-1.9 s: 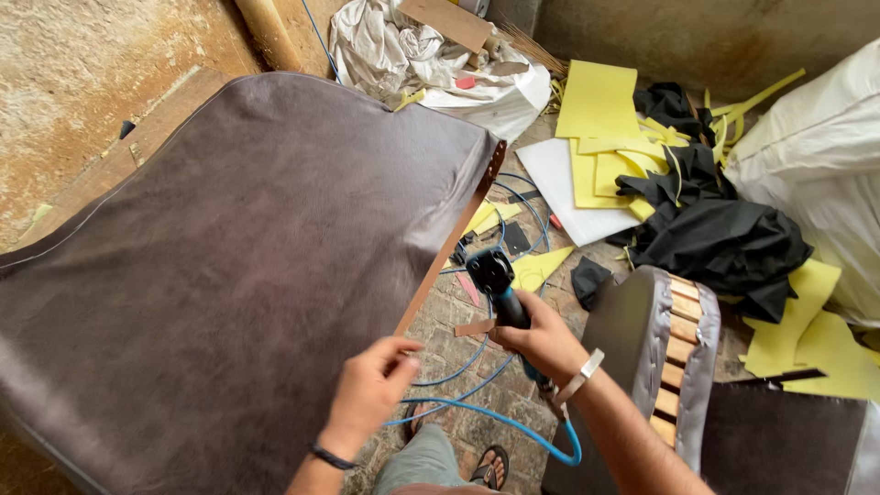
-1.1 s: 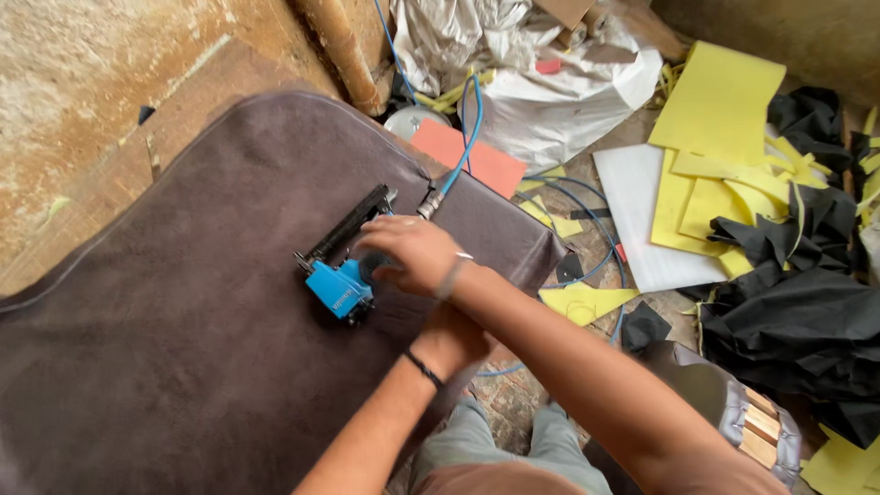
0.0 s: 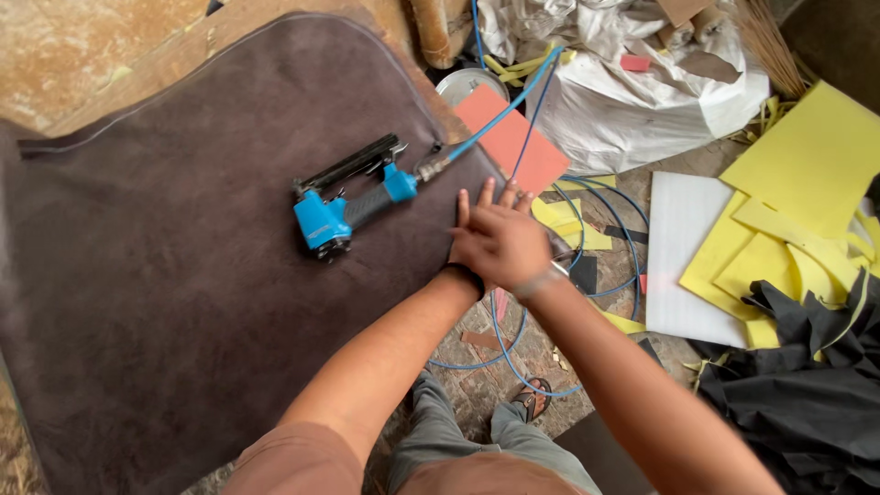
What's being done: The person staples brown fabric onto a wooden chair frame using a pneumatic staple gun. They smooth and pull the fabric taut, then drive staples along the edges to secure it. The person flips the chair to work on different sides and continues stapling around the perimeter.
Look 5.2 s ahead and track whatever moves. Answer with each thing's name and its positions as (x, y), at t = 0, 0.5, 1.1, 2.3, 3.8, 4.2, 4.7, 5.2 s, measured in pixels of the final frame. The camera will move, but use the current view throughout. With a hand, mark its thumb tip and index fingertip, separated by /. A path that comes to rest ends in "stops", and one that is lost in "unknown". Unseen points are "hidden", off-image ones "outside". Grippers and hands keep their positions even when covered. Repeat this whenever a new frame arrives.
blue pneumatic staple gun: (351, 201) (392, 189) (561, 294) (326, 247) (319, 207) (319, 207) (319, 207) (304, 201)
brown upholstery fabric: (227, 254) (227, 254) (227, 254) (227, 254) (134, 245) (169, 235) (221, 192) (258, 163)
left hand: (527, 246)/(532, 190) (538, 229)/(531, 179) (523, 246)/(529, 185) (291, 397)/(275, 340) (116, 432)/(111, 430) (98, 431)/(129, 417) (136, 441)/(137, 395) (130, 450)/(99, 389)
right hand: (462, 241)/(473, 228) (412, 202)/(403, 159) (541, 310)/(546, 291) (327, 291)/(300, 248) (89, 451)/(103, 445) (126, 451)/(120, 458) (143, 471)/(136, 470) (316, 248)/(324, 189)

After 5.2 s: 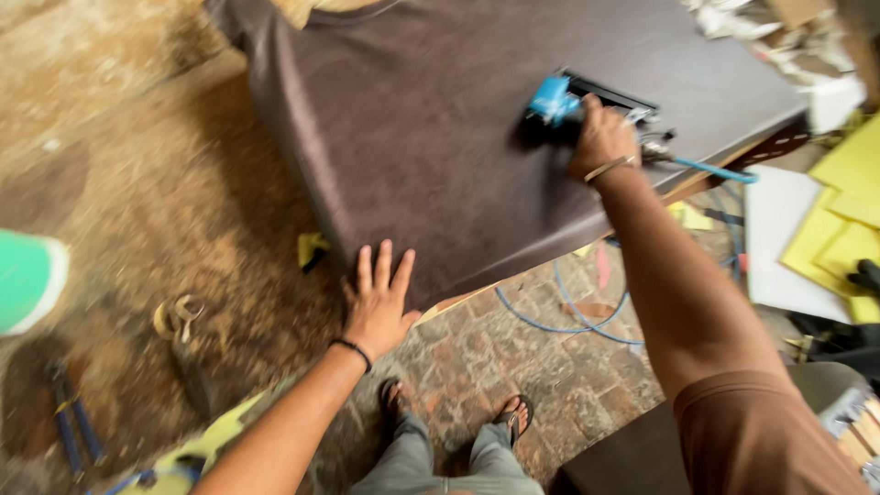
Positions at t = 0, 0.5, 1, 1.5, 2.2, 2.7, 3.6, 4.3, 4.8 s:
blue pneumatic staple gun: (577, 110) (510, 266) (459, 353) (434, 356) (522, 356) (605, 229) (552, 281) (702, 194) (727, 208)
left hand: (419, 315)/(411, 250) (412, 306)/(419, 241) (396, 308)/(439, 258) (398, 292)/(443, 257) (448, 255)/(439, 203) (558, 209)/(575, 174) (525, 237)/(572, 180) (656, 154)/(661, 115) (690, 187)/(730, 164)
right hand: (578, 153)/(597, 100) (512, 301)/(536, 263) (448, 357)/(448, 339) (424, 368)/(425, 350) (512, 344)/(508, 351) (574, 219)/(587, 227) (537, 289)/(539, 280) (678, 183)/(682, 192) (695, 207)/(698, 216)

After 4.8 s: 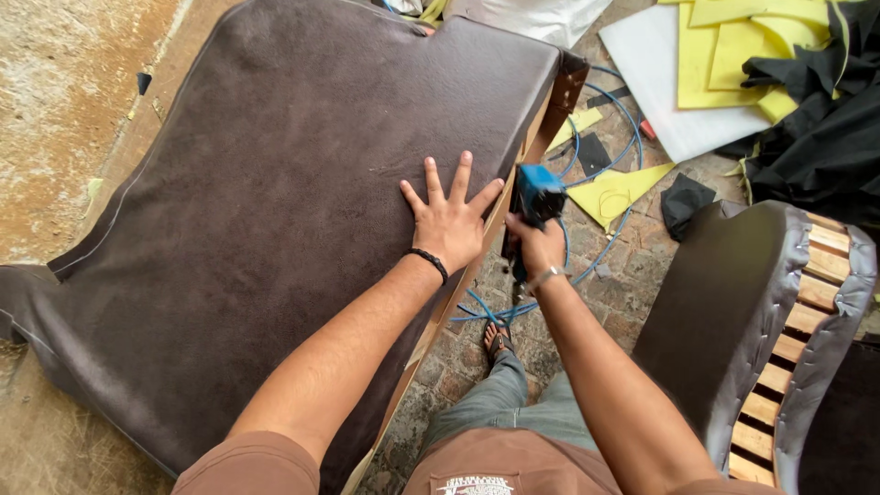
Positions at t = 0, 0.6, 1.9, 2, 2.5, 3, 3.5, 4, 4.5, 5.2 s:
blue pneumatic staple gun: (533, 206) (512, 268) (557, 201) (558, 209) (505, 283) (463, 329) (439, 339) (428, 412) (405, 459) outside
left hand: (480, 224)/(499, 181) (454, 249)/(455, 176) (510, 181)/(517, 105) (506, 186)/(495, 126) (344, 351)/(316, 321) (376, 327)/(381, 280) (381, 335)/(371, 285) (336, 421)/(302, 383) (337, 453)/(309, 403) outside
right hand: (506, 222)/(516, 225) (508, 283)/(496, 269) (551, 214)/(536, 208) (549, 219)/(533, 214) (497, 297)/(500, 295) (482, 310)/(451, 329) (454, 319)/(435, 333) (441, 382)/(420, 404) (416, 431)/(418, 460) outside

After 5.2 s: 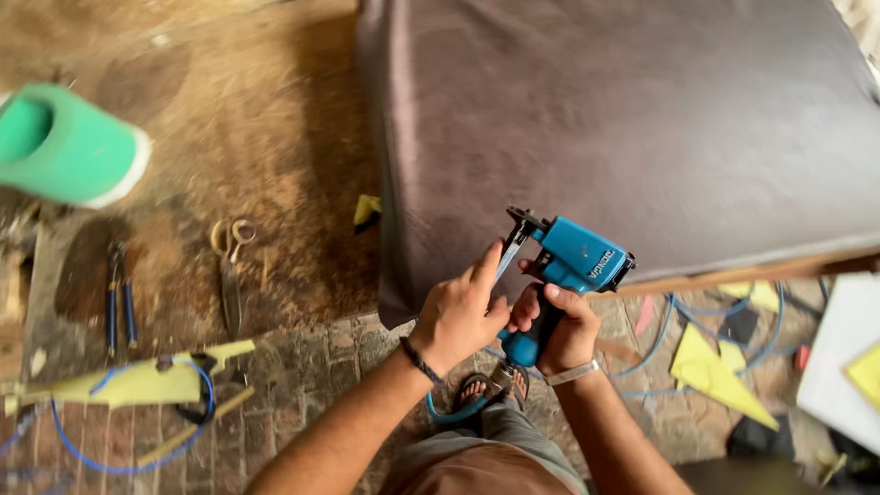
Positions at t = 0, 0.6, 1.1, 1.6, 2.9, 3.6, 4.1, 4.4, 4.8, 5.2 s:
blue pneumatic staple gun: (557, 275) (371, 194) (254, 186) (227, 198) (286, 222) (304, 243) (316, 246) (368, 280) (446, 330) (528, 350)
silver staple strip: hidden hidden hidden hidden (236, 153) (263, 223) hidden hidden hidden hidden
left hand: (502, 293)/(494, 234) (261, 240)/(262, 230) (118, 133)/(120, 125) (156, 142)/(161, 138) (226, 150)/(223, 148) (257, 220)/(261, 218) (243, 221)/(269, 212) (263, 232)/(296, 252) (417, 283)/(409, 327) (513, 287)/(521, 267)
right hand: (549, 283)/(521, 260) (364, 197)/(355, 188) (242, 187)/(256, 184) (215, 195)/(232, 199) (276, 230)/(292, 218) (295, 258)/(303, 237) (311, 262)/(314, 236) (354, 295)/(369, 264) (439, 338)/(428, 340) (541, 359)/(528, 334)

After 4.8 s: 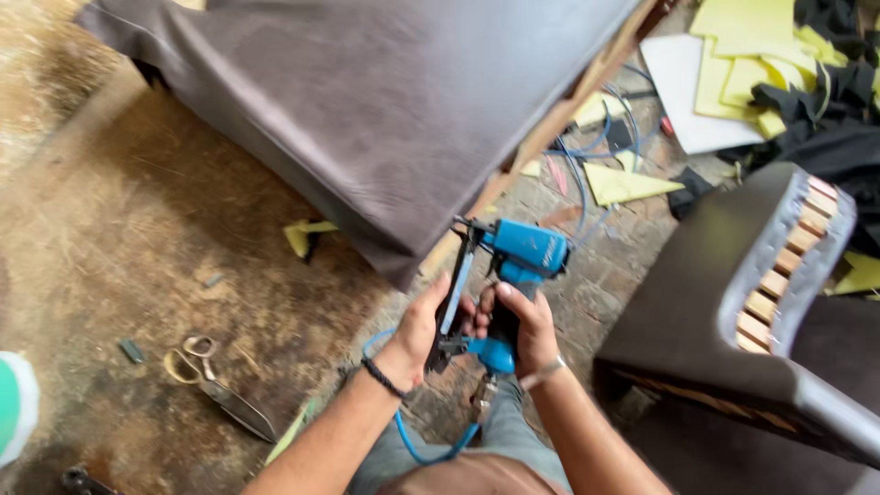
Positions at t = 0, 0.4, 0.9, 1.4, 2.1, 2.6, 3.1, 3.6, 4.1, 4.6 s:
blue pneumatic staple gun: (503, 278) (556, 244) (499, 220) (481, 246) (497, 251) (504, 249) (531, 195) (530, 191) (596, 198) (616, 234)
left hand: (441, 273)/(470, 311) (506, 207)/(490, 196) (451, 198)/(467, 149) (446, 199)/(465, 149) (452, 187)/(465, 149) (453, 188)/(464, 150) (449, 188)/(462, 159) (446, 186)/(459, 160) (451, 182)/(454, 161) (512, 165)/(501, 158)
right hand: (506, 287)/(496, 302) (570, 239)/(543, 234) (519, 210)/(499, 214) (498, 229)/(485, 235) (504, 238)/(482, 250) (507, 246)/(488, 252) (542, 221)/(532, 177) (541, 207)/(533, 174) (588, 201)/(594, 211) (607, 238)/(609, 244)

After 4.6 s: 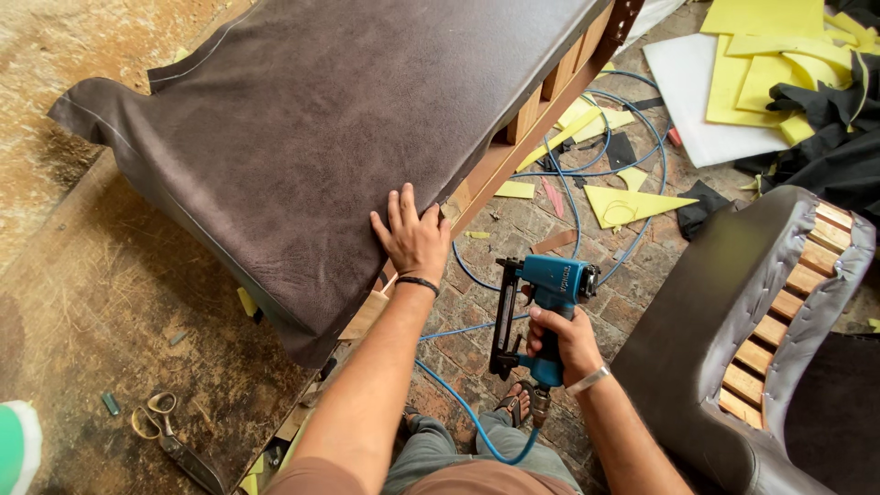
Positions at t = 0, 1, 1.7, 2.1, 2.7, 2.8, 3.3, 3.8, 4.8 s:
blue pneumatic staple gun: (545, 305) (605, 309) (444, 256) (446, 255) (548, 263) (564, 245) (529, 209) (500, 218) (498, 220)
left hand: (446, 220)/(435, 212) (442, 254)/(440, 249) (367, 216)/(350, 193) (366, 216)/(350, 193) (393, 223)/(355, 191) (424, 211)/(390, 173) (468, 167)/(483, 128) (449, 176)/(467, 133) (433, 163)/(446, 133)
right hand: (532, 310)/(537, 315) (601, 327)/(573, 295) (457, 281)/(445, 235) (455, 274)/(457, 240) (534, 271)/(542, 274) (560, 245)/(558, 252) (550, 199)/(520, 196) (518, 208)/(521, 225) (503, 206)/(482, 219)

